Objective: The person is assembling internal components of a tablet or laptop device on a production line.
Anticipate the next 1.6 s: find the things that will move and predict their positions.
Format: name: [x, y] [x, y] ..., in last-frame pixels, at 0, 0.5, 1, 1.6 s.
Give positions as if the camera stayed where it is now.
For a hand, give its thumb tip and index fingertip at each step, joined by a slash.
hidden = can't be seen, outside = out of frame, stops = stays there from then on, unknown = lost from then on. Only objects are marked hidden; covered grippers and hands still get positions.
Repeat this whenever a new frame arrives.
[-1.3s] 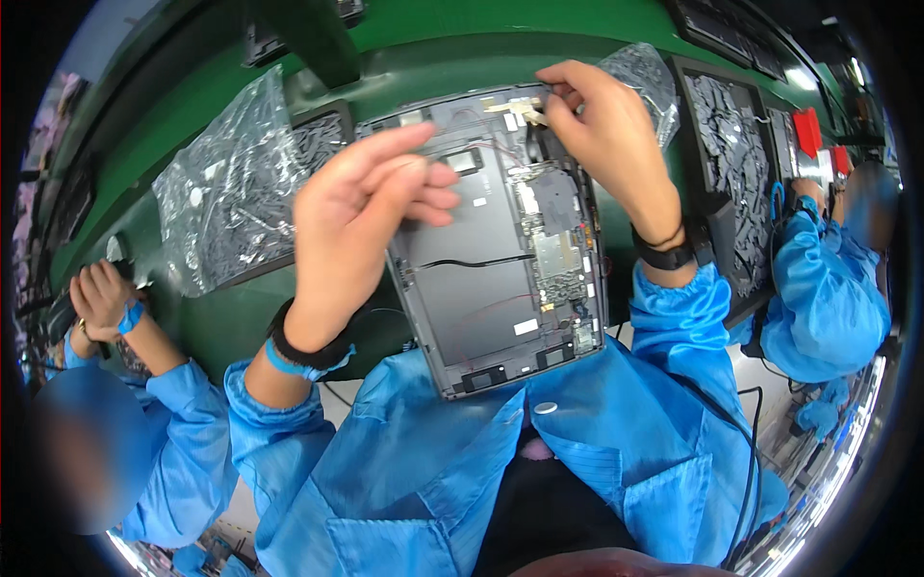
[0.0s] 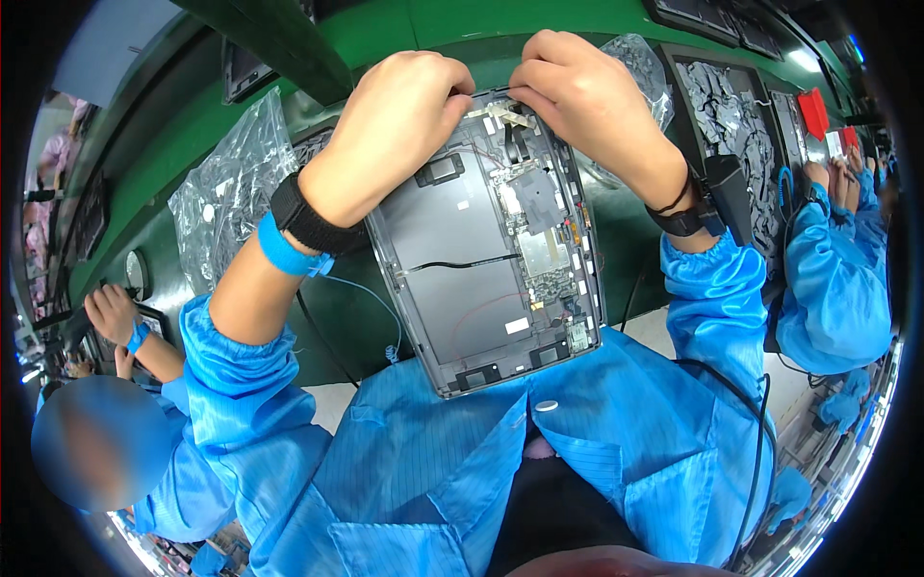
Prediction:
right hand: [523, 93]/[532, 90] [508, 85]/[509, 80] [504, 91]/[505, 85] [572, 239]/[550, 203]

